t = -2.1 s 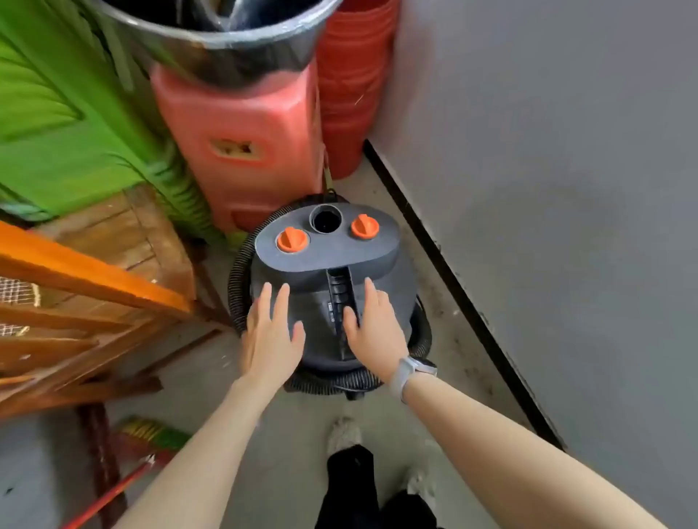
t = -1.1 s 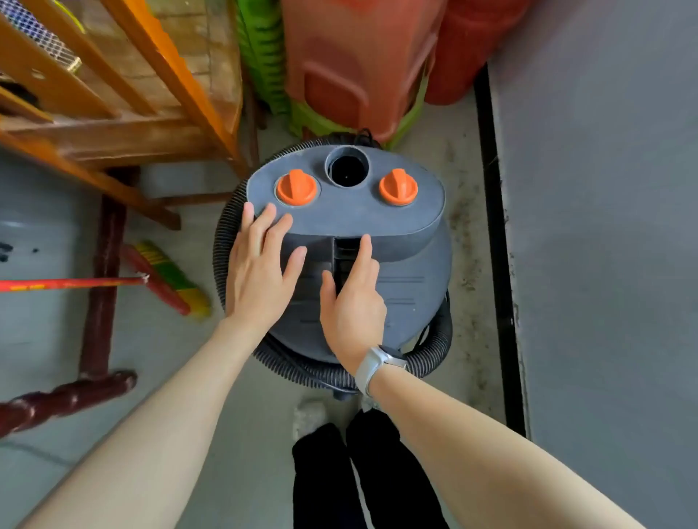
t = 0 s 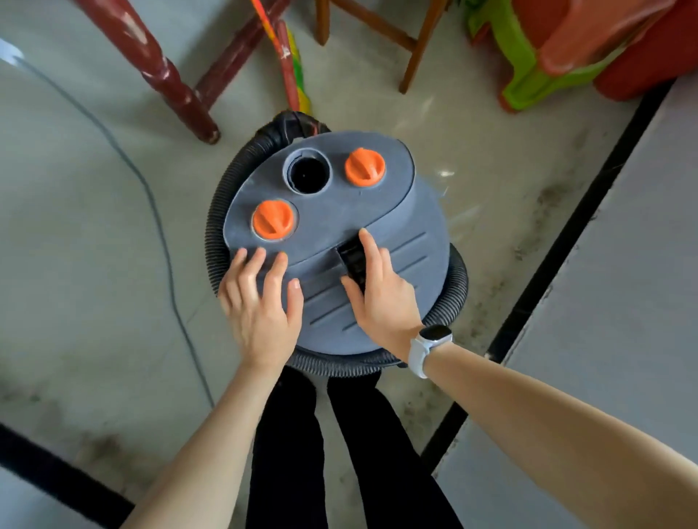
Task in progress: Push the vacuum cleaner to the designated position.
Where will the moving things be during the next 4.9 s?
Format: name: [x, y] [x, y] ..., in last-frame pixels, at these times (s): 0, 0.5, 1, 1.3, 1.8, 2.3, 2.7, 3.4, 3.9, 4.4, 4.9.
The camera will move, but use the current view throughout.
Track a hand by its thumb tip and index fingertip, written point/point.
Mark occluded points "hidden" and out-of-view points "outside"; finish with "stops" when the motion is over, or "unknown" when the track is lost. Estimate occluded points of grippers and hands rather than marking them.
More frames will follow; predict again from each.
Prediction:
gray canister vacuum cleaner: [333, 240] [148, 264] [4, 251] outside outside outside outside outside stops
left hand: [285, 274]/[274, 253] [87, 311]/[77, 299] outside outside outside outside outside outside outside outside outside
right hand: [341, 274]/[360, 227] [132, 299]/[129, 243] outside outside outside outside outside outside outside outside outside

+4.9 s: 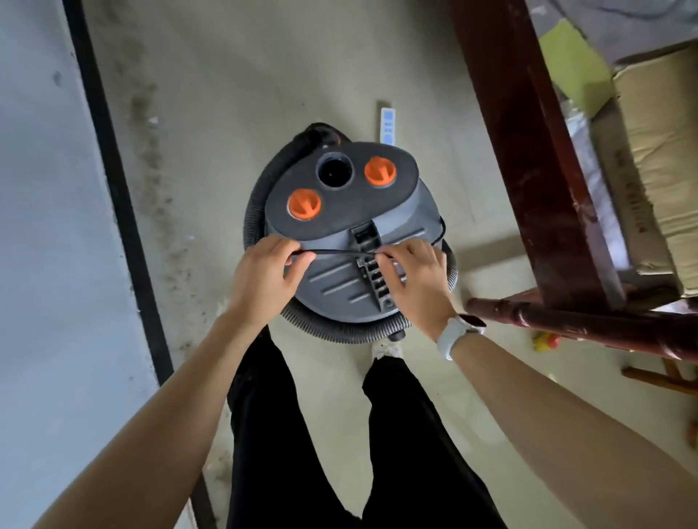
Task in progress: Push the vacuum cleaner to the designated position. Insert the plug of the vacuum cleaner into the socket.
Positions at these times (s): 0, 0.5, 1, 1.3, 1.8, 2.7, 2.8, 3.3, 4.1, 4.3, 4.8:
black power cord with plug: [338, 252] [286, 173] [341, 35] [348, 20] [424, 43] outside outside outside outside outside outside
left hand: [308, 250]/[293, 257] [233, 149]/[229, 152] [283, 9]/[270, 7] outside outside outside outside outside outside outside outside
right hand: [384, 253]/[382, 256] [301, 167]/[312, 175] [296, 80]/[327, 63] [314, 54]/[313, 62] outside/[429, 9] outside outside outside outside outside outside

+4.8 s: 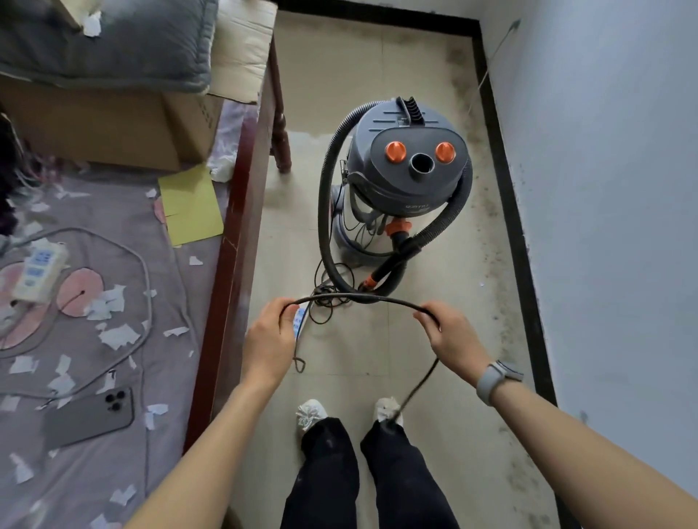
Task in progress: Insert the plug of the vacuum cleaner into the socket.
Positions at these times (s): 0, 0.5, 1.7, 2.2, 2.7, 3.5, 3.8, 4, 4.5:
black power cord with plug: [358, 294] [342, 344] [334, 322] [340, 321] [332, 332] [316, 326] [288, 292] [277, 280] [272, 286]
left hand: [291, 305]/[296, 305] [305, 346]/[306, 347] [307, 342]/[295, 326] [312, 357]/[312, 342] [301, 338]/[294, 322] [297, 333]/[286, 316] [289, 327]/[285, 322] [266, 326]/[270, 325] [287, 328]/[273, 316]
right hand: [416, 314]/[415, 317] [372, 348]/[378, 354] [364, 342]/[370, 330] [362, 344]/[365, 340] [338, 341]/[336, 337] [326, 326]/[319, 326] [309, 295]/[303, 294] [299, 289]/[293, 290] [289, 300]/[289, 300]

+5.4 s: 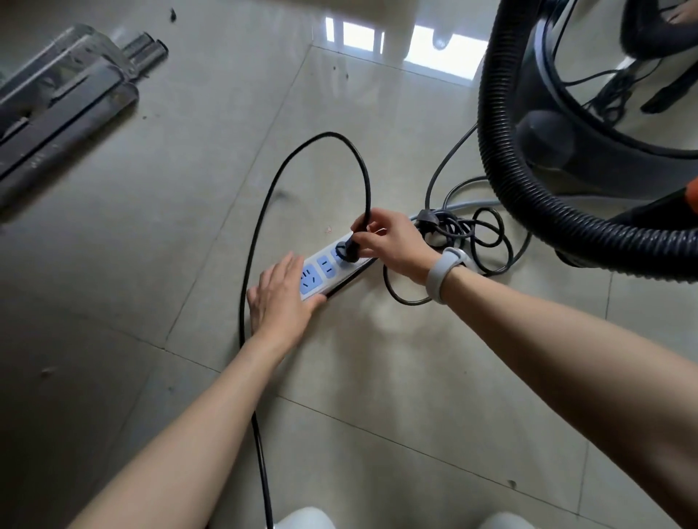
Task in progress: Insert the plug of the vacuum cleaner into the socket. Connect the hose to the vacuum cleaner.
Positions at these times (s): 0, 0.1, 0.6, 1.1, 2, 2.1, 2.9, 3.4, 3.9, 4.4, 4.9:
black power cord with plug: [333, 135] [320, 131] [298, 145] [282, 182] [444, 251] stops
black ribbed hose with brush nozzle: [578, 235] [578, 235] [578, 235] [578, 235] [578, 235] [578, 235] [578, 235] outside outside outside hidden
left hand: [324, 290]/[300, 251] [318, 289]/[300, 255] [317, 287]/[304, 252] [309, 283]/[291, 253] [399, 327]/[368, 255] [558, 301]/[487, 183] unknown
right hand: [356, 238]/[352, 234] [354, 237]/[347, 234] [343, 242]/[339, 238] [332, 244]/[337, 240] [488, 330]/[498, 276] [697, 347]/[656, 266] unknown

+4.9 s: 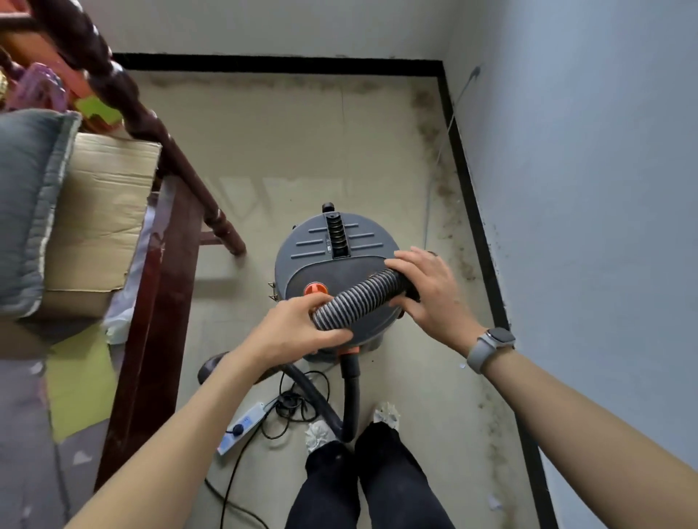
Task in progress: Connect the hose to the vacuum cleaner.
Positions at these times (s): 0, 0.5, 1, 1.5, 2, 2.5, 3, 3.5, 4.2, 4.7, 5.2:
gray canister vacuum cleaner: [336, 275] [336, 275] [340, 276] [341, 246] [320, 208] [314, 193] [304, 179] [285, 180] [283, 181] [294, 179] [294, 179]
black ribbed hose with brush nozzle: [360, 300] [433, 330] [453, 306] [442, 263] [419, 211] [378, 188] [360, 144] [326, 126] [307, 115] [349, 130] [314, 167]
left hand: [353, 337]/[345, 309] [377, 377]/[373, 345] [350, 325]/[391, 285] [371, 283]/[391, 240] [344, 206]/[332, 170] [340, 181]/[321, 155] [334, 151]/[303, 138] [314, 141]/[279, 139] [311, 135]/[276, 139] [314, 96]/[298, 107] [304, 123]/[288, 115]
right hand: [389, 298]/[389, 260] [431, 297]/[433, 306] [442, 289]/[449, 284] [430, 248]/[436, 245] [406, 201]/[411, 194] [365, 175]/[378, 173] [349, 140]/[357, 128] [319, 127]/[323, 110] [306, 118]/[301, 100] [344, 131]/[339, 107] [325, 119]/[319, 114]

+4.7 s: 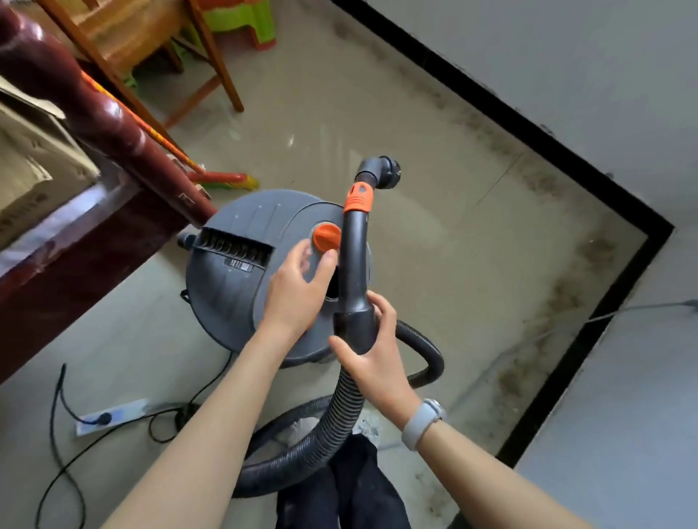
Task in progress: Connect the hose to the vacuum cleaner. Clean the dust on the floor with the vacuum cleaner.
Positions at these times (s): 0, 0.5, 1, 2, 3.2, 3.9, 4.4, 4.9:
black ribbed hose with brush nozzle: [356, 325] [248, 344] [220, 299] [226, 312] outside outside outside outside
left hand: [331, 251]/[313, 237] [279, 280]/[274, 248] [242, 276]/[237, 266] [238, 295]/[232, 289] outside outside outside outside
right hand: [327, 340]/[358, 295] [349, 273]/[356, 253] [331, 241]/[337, 239] [296, 316]/[310, 320] outside outside outside outside

